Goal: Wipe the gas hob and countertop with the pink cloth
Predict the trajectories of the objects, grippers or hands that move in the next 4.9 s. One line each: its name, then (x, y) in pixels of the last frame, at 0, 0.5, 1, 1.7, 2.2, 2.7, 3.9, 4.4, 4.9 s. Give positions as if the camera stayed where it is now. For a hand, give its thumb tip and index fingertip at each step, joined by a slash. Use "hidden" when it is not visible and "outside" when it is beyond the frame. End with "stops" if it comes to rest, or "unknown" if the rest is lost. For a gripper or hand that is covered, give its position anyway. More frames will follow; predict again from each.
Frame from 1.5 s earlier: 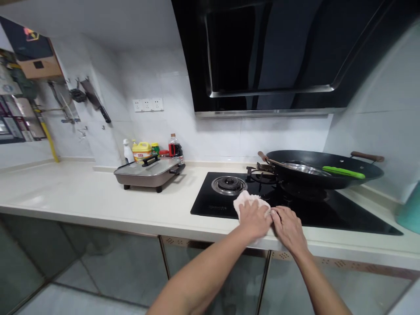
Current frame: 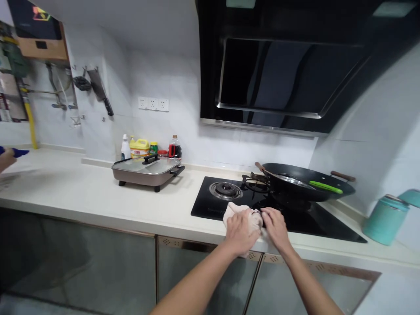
pink cloth: (241, 218) (223, 217) (306, 228) (315, 229) (264, 223) (345, 240) (246, 196) (238, 215) (287, 233)
left hand: (256, 231)/(250, 210) (204, 208)/(205, 209) (201, 210)/(200, 207) (204, 208)/(201, 206) (204, 209)/(202, 207) (205, 209)/(203, 207) (204, 211)/(204, 208) stops
right hand: (263, 215)/(258, 212) (214, 224)/(215, 219) (303, 224)/(299, 223) (302, 226)/(307, 222) (260, 230)/(258, 227) (340, 232)/(341, 235) (240, 193)/(244, 197) (236, 222)/(234, 217) (288, 240)/(288, 236)

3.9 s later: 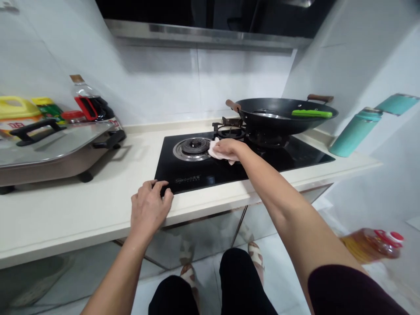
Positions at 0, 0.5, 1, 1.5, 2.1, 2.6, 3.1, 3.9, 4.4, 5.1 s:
pink cloth: (219, 150) (213, 179) (268, 178) (319, 170) (198, 201) (251, 192) (277, 182) (180, 175) (163, 187) (182, 180)
left hand: (167, 189)/(167, 184) (169, 190)/(169, 183) (170, 191)/(170, 184) (168, 191)/(170, 185) (166, 191)/(168, 185) (166, 191)/(168, 186) (165, 192)/(168, 187) (159, 186)/(153, 176) (143, 186)/(148, 180) (128, 191)/(139, 183)
right hand: (211, 149)/(217, 151) (212, 188)/(209, 182) (271, 186)/(268, 181) (320, 167)/(321, 166) (195, 227)/(186, 211) (254, 206)/(250, 201) (275, 183)/(274, 170) (170, 180)/(170, 173) (142, 205)/(137, 198) (179, 160)/(176, 163)

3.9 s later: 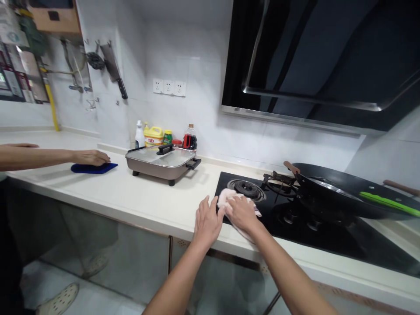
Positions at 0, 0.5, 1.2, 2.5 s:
pink cloth: (234, 206) (223, 209) (237, 210) (191, 219)
left hand: (222, 208)/(217, 198) (211, 202)/(212, 199) (201, 201)/(206, 199) (166, 194)/(166, 195)
right hand: (227, 206)/(226, 201) (207, 216)/(202, 209) (241, 194)/(235, 195) (181, 219)/(188, 203)

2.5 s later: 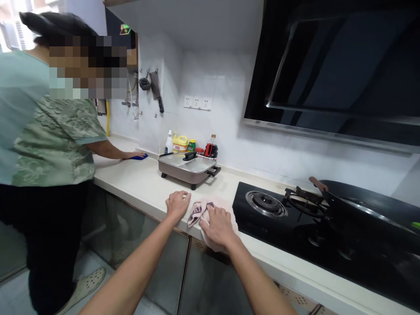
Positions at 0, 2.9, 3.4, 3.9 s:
pink cloth: (210, 220) outside (372, 310) (330, 291)
right hand: (201, 219)/(208, 205) outside unknown

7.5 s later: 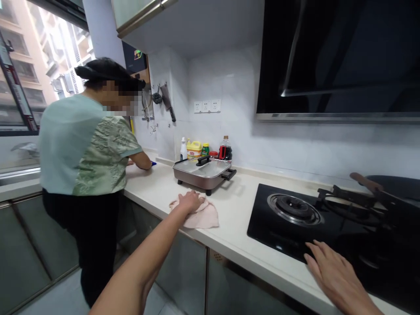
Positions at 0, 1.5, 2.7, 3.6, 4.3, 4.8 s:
pink cloth: (198, 213) (246, 194) (252, 198) (286, 190) (313, 203) (320, 212)
left hand: (205, 198)/(202, 198) (260, 191)/(258, 191) (265, 194)/(265, 190) (309, 195)/(304, 193) (343, 218)/(333, 213) (345, 232)/(338, 229)
right hand: (308, 258)/(306, 247) (293, 265)/(296, 246) unknown

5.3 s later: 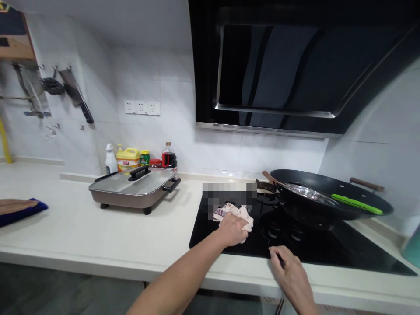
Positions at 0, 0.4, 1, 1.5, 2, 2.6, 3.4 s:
pink cloth: (234, 218) (194, 222) (208, 243) (229, 238) (221, 237) (261, 212) (179, 252)
left hand: (245, 231)/(246, 229) (208, 228)/(210, 223) (230, 246)/(229, 243) (223, 213)/(223, 217) (185, 231)/(188, 230) (168, 241)/(170, 237) (162, 229)/(166, 231)
right hand: (271, 253)/(268, 254) (272, 254)/(269, 255) (275, 251)/(270, 252) (271, 244)/(266, 241) (208, 252)/(208, 232) (247, 200)/(255, 201) (164, 277)/(168, 254)

